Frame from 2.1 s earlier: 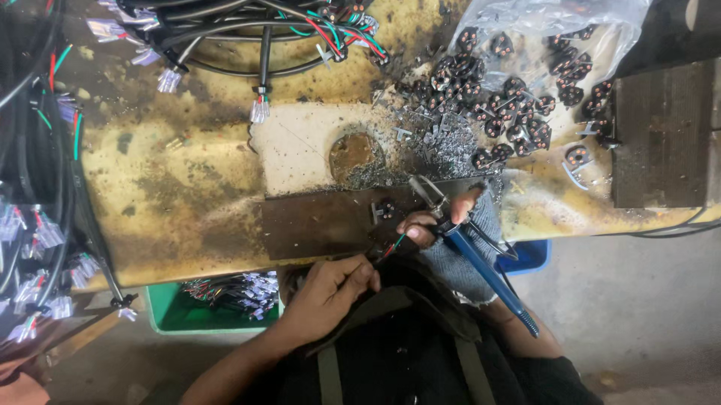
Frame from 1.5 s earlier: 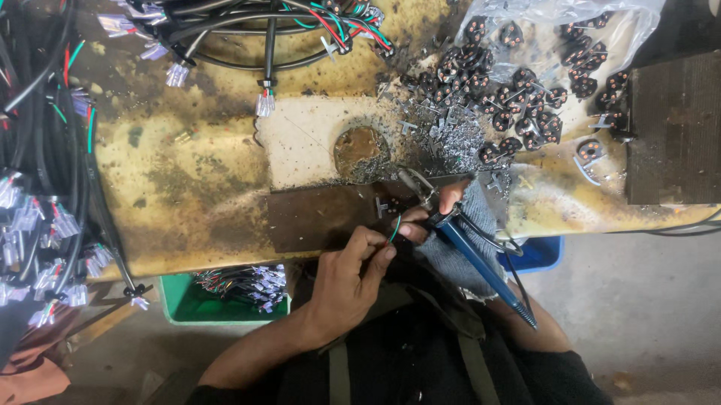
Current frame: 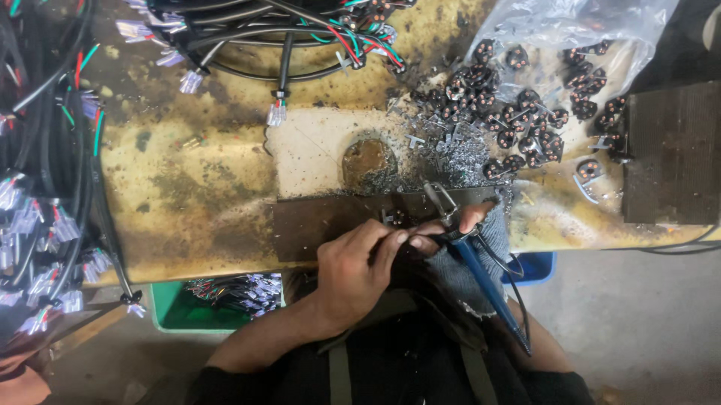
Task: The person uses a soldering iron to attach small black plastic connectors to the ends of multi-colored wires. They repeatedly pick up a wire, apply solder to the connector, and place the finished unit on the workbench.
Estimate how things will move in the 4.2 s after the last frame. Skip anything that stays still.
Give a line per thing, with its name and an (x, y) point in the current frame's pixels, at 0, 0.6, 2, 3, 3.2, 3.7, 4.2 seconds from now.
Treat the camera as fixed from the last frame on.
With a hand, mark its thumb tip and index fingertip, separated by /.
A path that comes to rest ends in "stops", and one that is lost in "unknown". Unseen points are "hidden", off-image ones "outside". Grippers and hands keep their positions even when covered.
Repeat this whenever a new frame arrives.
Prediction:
blue soldering iron: (473, 263) (464, 264) (478, 261) (432, 274) (442, 276) (491, 299) (458, 320)
black cable with colored wires: (400, 236) (393, 241) (395, 261) (335, 195) (345, 193) (379, 242) (384, 244)
small black round connector: (394, 218) (394, 218) (394, 218) (394, 226) (400, 235) (403, 228) (403, 228)
left hand: (402, 234)/(394, 237) (394, 244)/(390, 243) (384, 261)/(393, 247) (354, 199)/(341, 203) (365, 202)/(350, 208) (399, 241)/(388, 240) (397, 245)/(389, 243)
right hand: (418, 240)/(450, 223) (404, 242)/(435, 227) (413, 245)/(450, 221) (422, 240)/(415, 242) (403, 260)/(418, 244) (445, 266)/(456, 255) (433, 280)/(441, 291)

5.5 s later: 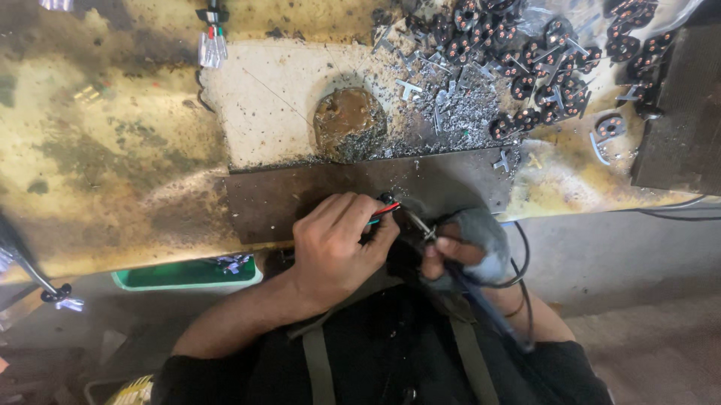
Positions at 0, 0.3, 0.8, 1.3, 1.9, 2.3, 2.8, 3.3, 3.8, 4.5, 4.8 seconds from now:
blue soldering iron: (464, 279) (450, 282) (481, 249) (459, 248) (453, 238) (453, 239) (438, 243) (432, 245) (413, 244) (424, 245) (425, 248)
black cable with colored wires: (376, 215) (374, 212) (376, 208) (373, 218) (388, 207) (386, 208) (375, 203) (333, 175) (363, 207) (363, 214) (353, 222)
left hand: (388, 213)/(377, 212) (387, 212)/(375, 213) (387, 209)/(373, 210) (380, 222)/(373, 210) (389, 215)/(382, 205) (385, 216)/(381, 209) (375, 205)/(369, 205) (350, 170)/(333, 176) (363, 212)/(361, 215) stops
right hand: (441, 234)/(441, 242) (434, 246)/(430, 254) (426, 228)/(450, 206) (392, 230)/(401, 225) (398, 207)/(401, 205) (395, 205)/(399, 204) (383, 204)/(386, 203) (380, 217)/(387, 215) (391, 220)/(401, 210) (392, 234)/(401, 225) (388, 226)/(410, 207)

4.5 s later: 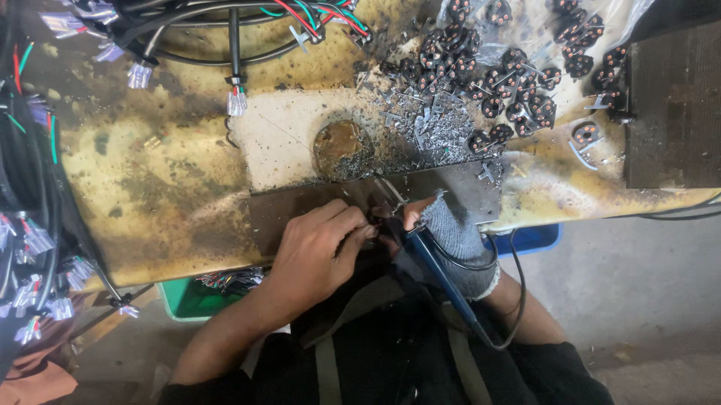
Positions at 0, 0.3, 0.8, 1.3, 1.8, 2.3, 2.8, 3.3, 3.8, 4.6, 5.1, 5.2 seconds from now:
blue soldering iron: (429, 259) (432, 262) (490, 287) (472, 287) (469, 294) (481, 284) (484, 281) (473, 293) (454, 258) (490, 219) (471, 235) (451, 243)
small black round connector: hidden hidden hidden hidden hidden hidden hidden hidden hidden (493, 152) (472, 173) (467, 177)
left hand: (370, 231)/(361, 230) (374, 230)/(364, 230) (381, 230)/(371, 232) (381, 230)/(371, 233) (379, 227)/(367, 232) (377, 225)/(365, 230) (376, 225)/(364, 229) (375, 225)/(365, 230) (374, 227)/(362, 231) (378, 220)/(365, 225) stops
right hand: (398, 249)/(407, 241) (396, 243)/(414, 224) (441, 254)/(441, 260) (424, 265)/(432, 259) (419, 270)/(429, 262) (429, 260)/(433, 250) (437, 251)/(442, 246) (430, 258)/(436, 251) (419, 250)/(434, 222) (502, 165)/(505, 159) (468, 189)/(457, 172) (462, 196)/(449, 176)

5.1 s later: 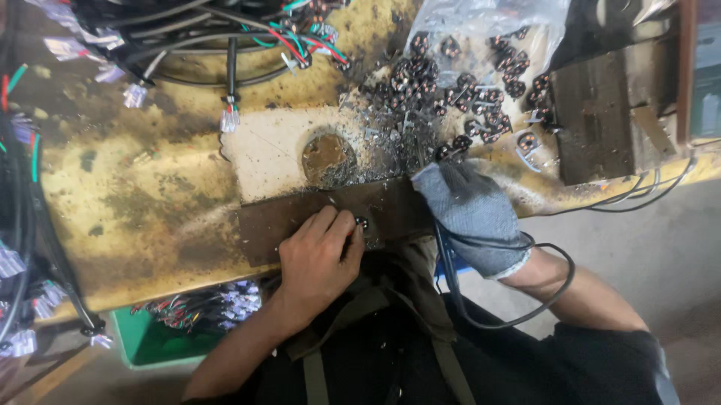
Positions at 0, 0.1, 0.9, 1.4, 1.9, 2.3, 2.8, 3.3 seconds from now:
blue soldering iron: (443, 239) (426, 247) (444, 255) (421, 268) (421, 259) (422, 254) (426, 250) (435, 246)
black cable with colored wires: (348, 241) (349, 245) (357, 245) (352, 244) (289, 235) (249, 61) stops
small black round connector: (360, 224) (360, 224) (360, 224) (360, 224) (346, 231) (347, 101) stops
small black round connector: (439, 181) (436, 185) (409, 215) (385, 225) (370, 218) (363, 213) stops
black cable with colored wires: hidden hidden hidden hidden hidden hidden (164, 207) (370, 232)
left hand: (359, 228)/(348, 231) (359, 230)/(348, 232) (359, 233)/(351, 231) (355, 235)/(346, 234) (290, 219)/(298, 191) (43, 249)/(14, 243) (179, 269)/(188, 263) (362, 241)/(359, 232)
right hand: (437, 198)/(426, 182) (432, 204)/(419, 186) (408, 214)/(429, 198) (371, 229)/(396, 217) (371, 229)/(393, 216) (375, 241)/(402, 211) (387, 241)/(393, 216) (377, 227)/(392, 223)

